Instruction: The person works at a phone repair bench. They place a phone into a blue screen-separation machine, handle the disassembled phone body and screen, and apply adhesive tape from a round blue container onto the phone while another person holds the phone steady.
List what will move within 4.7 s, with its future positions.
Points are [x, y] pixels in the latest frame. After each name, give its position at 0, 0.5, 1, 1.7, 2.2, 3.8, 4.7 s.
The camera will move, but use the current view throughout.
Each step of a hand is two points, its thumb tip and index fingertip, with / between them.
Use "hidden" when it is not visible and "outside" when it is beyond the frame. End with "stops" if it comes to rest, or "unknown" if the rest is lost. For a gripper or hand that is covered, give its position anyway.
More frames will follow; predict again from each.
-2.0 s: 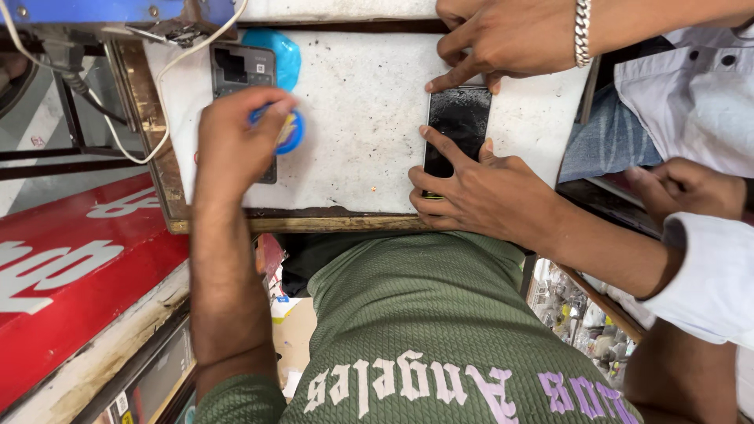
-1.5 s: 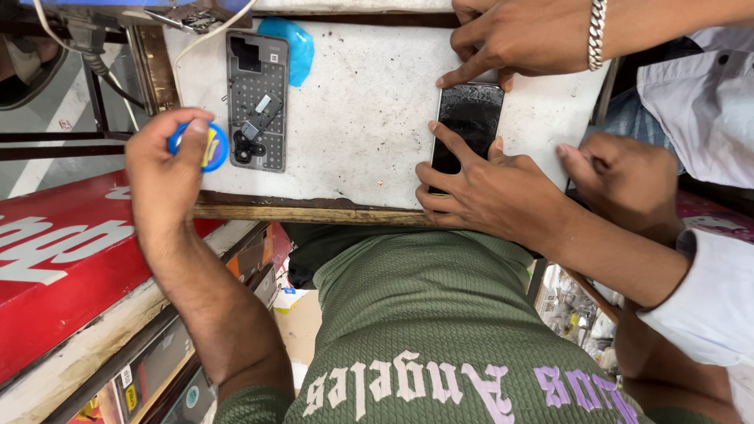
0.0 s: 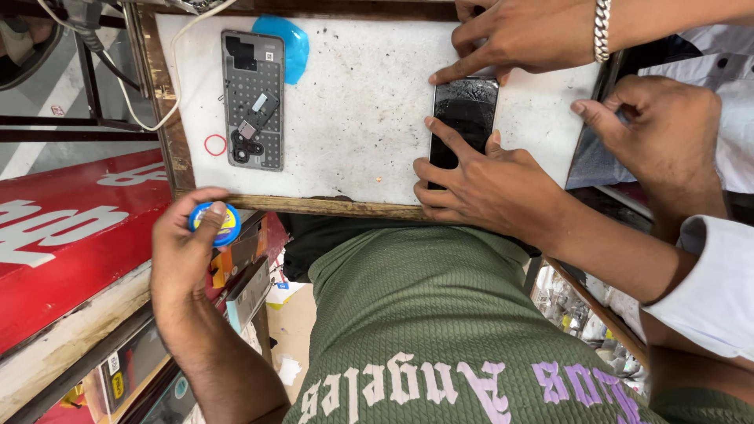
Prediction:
round blue spool with yellow label: [216, 224] [247, 176] [363, 115] [345, 177] [278, 224] hidden [359, 100]
left hand: [222, 206]/[224, 198] [253, 160]/[251, 147] [385, 99]/[381, 96] [358, 162]/[378, 142] [287, 203]/[295, 191] [429, 136]/[423, 135] [389, 126]/[376, 84]
right hand: [496, 130]/[441, 131] [495, 136]/[437, 133] [485, 131]/[423, 135] [498, 150]/[437, 151] [518, 158]/[450, 171] [453, 159]/[419, 111] [511, 157]/[453, 181]

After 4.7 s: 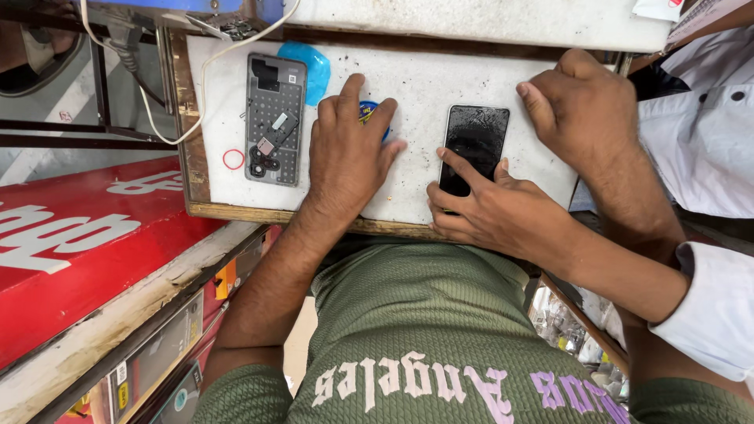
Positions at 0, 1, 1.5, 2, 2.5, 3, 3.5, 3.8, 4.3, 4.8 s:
round blue spool with yellow label: [370, 120] [405, 144] [334, 204] [319, 229] [379, 174] [310, 207] [312, 170] [265, 197] [353, 175] [258, 240]
left hand: [397, 145]/[387, 105] [422, 166]/[420, 128] [345, 191]/[357, 169] [331, 215]/[349, 190] [383, 167]/[400, 144] [321, 197]/[325, 172] [319, 163]/[319, 141] [265, 187]/[274, 174] [367, 177]/[366, 154] [274, 227]/[272, 205]
right hand: [514, 180]/[458, 201] [518, 178]/[454, 198] [515, 173]/[451, 197] [508, 169]/[454, 189] [505, 176]/[457, 182] [520, 173]/[460, 201] [521, 173]/[450, 200] [519, 171]/[457, 197] stops

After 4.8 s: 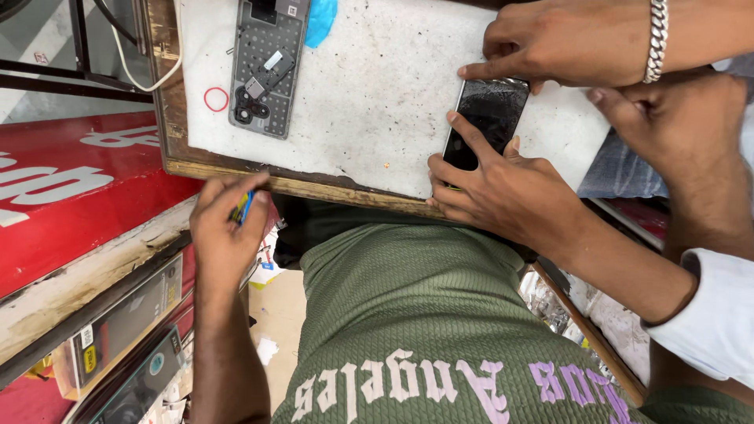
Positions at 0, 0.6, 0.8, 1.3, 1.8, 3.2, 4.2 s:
round blue spool with yellow label: [244, 206] [325, 141] [268, 221] [337, 143] [340, 127] [347, 132] [347, 132]
left hand: [261, 193]/[260, 170] [336, 156]/[340, 128] [286, 211]/[288, 190] [356, 147]/[364, 127] [358, 132]/[363, 113] [327, 150]/[347, 167] [420, 249]/[407, 242]
right hand: [527, 152]/[455, 173] [529, 155]/[455, 173] [530, 156]/[462, 173] [522, 157]/[455, 168] [503, 150]/[445, 150] [613, 210]/[616, 229] [514, 163]/[441, 185]

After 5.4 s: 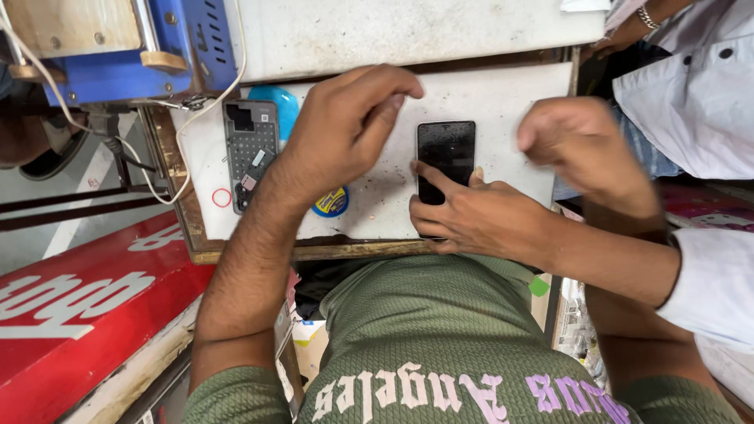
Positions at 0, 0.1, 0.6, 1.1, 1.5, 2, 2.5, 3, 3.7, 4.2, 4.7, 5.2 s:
left hand: [403, 106]/[419, 93] [392, 110]/[408, 100] [404, 116]/[420, 100] [447, 139]/[461, 125] [403, 116]/[415, 105] [399, 59]/[419, 45] [446, 63]/[458, 43] [378, 112]/[385, 91] [396, 100]/[387, 98] [396, 102]/[383, 102] [376, 89]/[366, 92] [348, 100]/[332, 100]
right hand: [467, 203]/[441, 190] [466, 211]/[437, 202] [471, 187]/[442, 192] [472, 129]/[462, 127] [471, 166]/[460, 141] [457, 171]/[448, 162] [463, 201]/[456, 191] [488, 170]/[448, 201] [476, 178]/[443, 200] [475, 180]/[439, 202] [482, 176]/[448, 193] [501, 159]/[465, 177]

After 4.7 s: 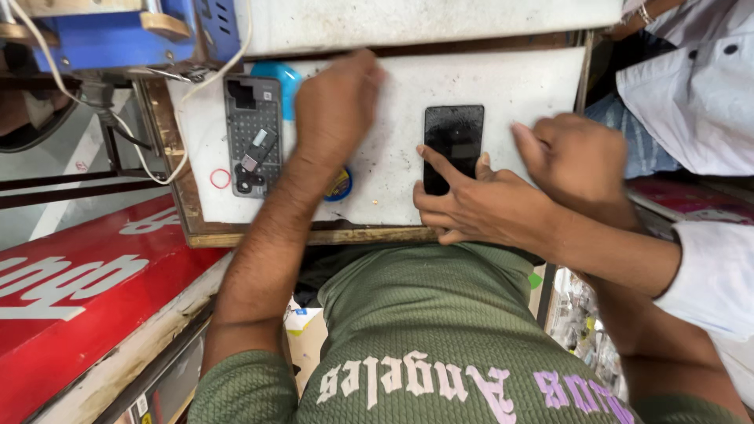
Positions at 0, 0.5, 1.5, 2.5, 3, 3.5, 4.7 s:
left hand: [380, 73]/[369, 76] [351, 84]/[335, 84] [339, 85]/[322, 88] [384, 92]/[373, 93] [381, 93]/[370, 88] [365, 94]/[353, 94] [321, 164]/[313, 165]
right hand: [483, 166]/[448, 183] [503, 150]/[466, 167] [497, 164]/[516, 170] [482, 169]/[462, 168] [492, 168]/[454, 196] [508, 160]/[474, 177] [486, 170]/[454, 190]

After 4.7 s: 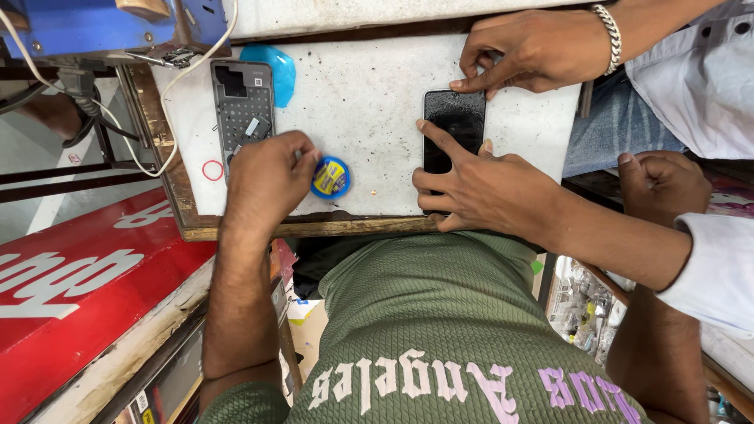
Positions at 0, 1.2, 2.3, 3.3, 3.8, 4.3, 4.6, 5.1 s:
round blue spool with yellow label: [329, 178] [332, 176] [424, 89] [414, 93] [429, 105] [432, 122] [404, 136] [320, 122]
left hand: [317, 153]/[309, 154] [343, 178]/[313, 152] [429, 85]/[442, 56] [420, 93]/[425, 43] [422, 107]/[423, 87] [426, 112]/[428, 87] [407, 125]/[412, 93] [327, 109]/[330, 89]
right hand: [488, 156]/[454, 177] [507, 167]/[458, 192] [477, 110]/[456, 91] [494, 155]/[435, 173] [476, 174]/[452, 183] [486, 157]/[448, 178] [493, 126]/[441, 149] [422, 110]/[432, 109]

